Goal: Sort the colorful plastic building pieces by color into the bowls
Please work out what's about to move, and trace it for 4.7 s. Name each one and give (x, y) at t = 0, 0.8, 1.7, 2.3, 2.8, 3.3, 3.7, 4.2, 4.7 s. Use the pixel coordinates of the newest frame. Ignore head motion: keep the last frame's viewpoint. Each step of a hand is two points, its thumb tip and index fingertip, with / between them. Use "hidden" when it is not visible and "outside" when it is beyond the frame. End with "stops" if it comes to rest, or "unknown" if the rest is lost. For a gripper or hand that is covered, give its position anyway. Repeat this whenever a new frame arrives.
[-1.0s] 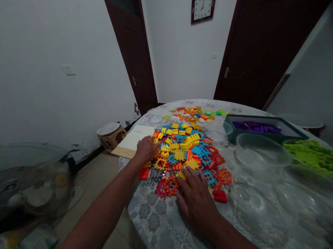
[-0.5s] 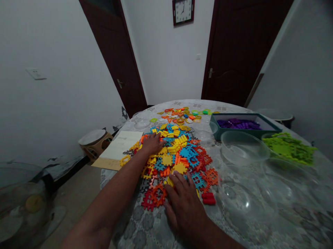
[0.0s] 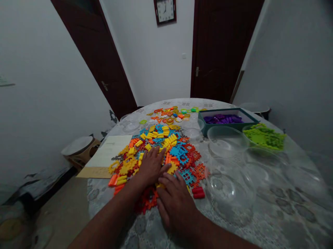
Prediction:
clear plastic bowl: (264, 140) (264, 140) (259, 139) (241, 131) (223, 124) (172, 135) (159, 132) (176, 111) (272, 118)
bunch of lime green building pieces: (264, 137) (264, 137) (260, 136) (241, 129) (223, 123) (172, 140) (160, 146) stops
left hand: (168, 163)/(165, 150) (164, 176)/(168, 169) (161, 176)/(167, 173) (160, 176)/(166, 174) (158, 174)/(162, 173) (149, 168)/(152, 169) (150, 168)/(152, 167) (149, 168)/(151, 167) (151, 166)/(152, 165)
right hand: (158, 201)/(155, 190) (291, 134)/(275, 125) (275, 132)/(280, 132) unknown

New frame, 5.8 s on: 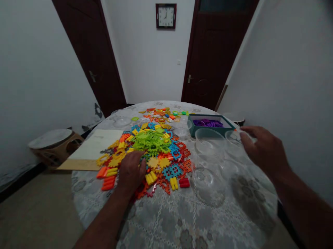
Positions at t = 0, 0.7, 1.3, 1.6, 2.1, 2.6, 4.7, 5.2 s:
teal cardboard box: (210, 126) (210, 126) (210, 126) (210, 126) (210, 126) (210, 126) hidden (214, 115)
bunch of lime green building pieces: (151, 141) (157, 138) (155, 139) (157, 137) (155, 135) (159, 135) (146, 163) (146, 163)
bunch of purple building pieces: (208, 123) (208, 123) (208, 123) (208, 123) (208, 123) (208, 123) hidden (213, 111)
left hand: (143, 159)/(146, 154) (152, 144)/(149, 138) (143, 148)/(146, 144) (154, 152)/(155, 149) (170, 147)/(170, 141) (163, 149)/(163, 144) (159, 170)/(166, 154) (160, 165)/(164, 155)
right hand: (242, 134)/(237, 127) (157, 180)/(156, 165) (157, 179)/(157, 164) (157, 178)/(158, 163) (155, 178)/(157, 166) (154, 179)/(156, 165) unknown

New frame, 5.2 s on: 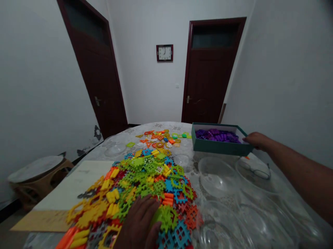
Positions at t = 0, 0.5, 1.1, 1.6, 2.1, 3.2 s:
teal cardboard box: (220, 140) (197, 147) (158, 158) (156, 160) (154, 159) (152, 159)
bunch of purple building pieces: (217, 136) (196, 145) (159, 161) (157, 161) (155, 164) (151, 179)
left hand: (155, 222)/(161, 205) (144, 202)/(147, 188) (120, 185)/(122, 186) (115, 186)/(121, 172) (117, 183)/(120, 175) unknown

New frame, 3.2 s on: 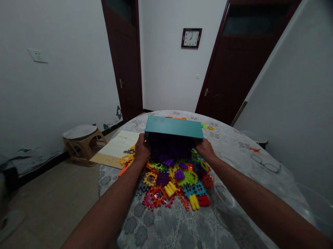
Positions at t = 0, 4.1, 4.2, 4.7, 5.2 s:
teal cardboard box: (173, 137) (232, 140) stops
bunch of purple building pieces: (171, 152) (177, 154) (177, 154) (177, 154) (181, 155)
right hand: (195, 139)/(193, 139) (246, 133)/(248, 135) (245, 134)/(247, 138) (224, 152)/(219, 148) (180, 204)/(176, 191)

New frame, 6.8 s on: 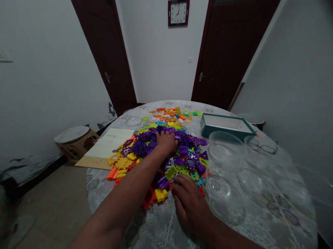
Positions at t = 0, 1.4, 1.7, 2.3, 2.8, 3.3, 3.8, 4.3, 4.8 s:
orange gear piece: (149, 197) (149, 197) (149, 197) (149, 197) (153, 197) (158, 196) (163, 190) hidden hidden
left hand: (178, 140)/(174, 137) (118, 185)/(114, 174) (126, 177)/(118, 168) (145, 180)/(134, 173) (155, 179)/(146, 172) (151, 176)/(147, 172) (167, 191)/(163, 172) (170, 189)/(166, 169) (165, 181)/(166, 164)
right hand: (181, 197)/(170, 186) (176, 207)/(168, 197) (172, 214)/(162, 207) (166, 214)/(161, 199) (159, 214)/(159, 192) (167, 199)/(162, 190) (173, 189)/(167, 176) (178, 184)/(172, 171) (179, 185)/(172, 173)

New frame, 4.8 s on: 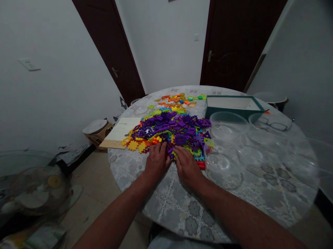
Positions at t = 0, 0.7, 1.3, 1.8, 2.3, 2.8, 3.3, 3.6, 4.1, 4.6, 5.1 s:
small purple building piece: hidden hidden (167, 160) (172, 151) (178, 137) (208, 114) hidden hidden hidden hidden hidden
red square gear piece: hidden hidden (156, 149) (166, 141) (170, 148) (170, 143) (172, 143) (172, 147) (212, 145) (219, 152) (228, 160)
orange gear piece: hidden hidden (154, 150) (161, 146) (164, 153) (163, 148) (163, 149) (165, 153) (164, 150) (167, 151) (173, 152)
gray gear piece: hidden hidden hidden hidden hidden hidden hidden hidden (175, 144) (180, 147) (183, 148)
left hand: (167, 156)/(167, 143) (166, 156)/(169, 148) (162, 143)/(159, 139) (164, 134)/(165, 128) (173, 140)/(175, 137) (169, 134)/(174, 135) (171, 133)/(174, 136) (175, 134)/(177, 139) (173, 141)/(175, 138) (179, 142)/(179, 139) (184, 144)/(184, 140)
right hand: (178, 158)/(172, 149) (179, 158)/(172, 149) (178, 159)/(171, 150) (180, 159)/(172, 149) (186, 147)/(180, 134) (213, 114)/(211, 114) (192, 127)/(188, 122) (178, 146)/(173, 142) (215, 145)/(213, 139) (202, 150)/(198, 145) (186, 149)/(183, 147)

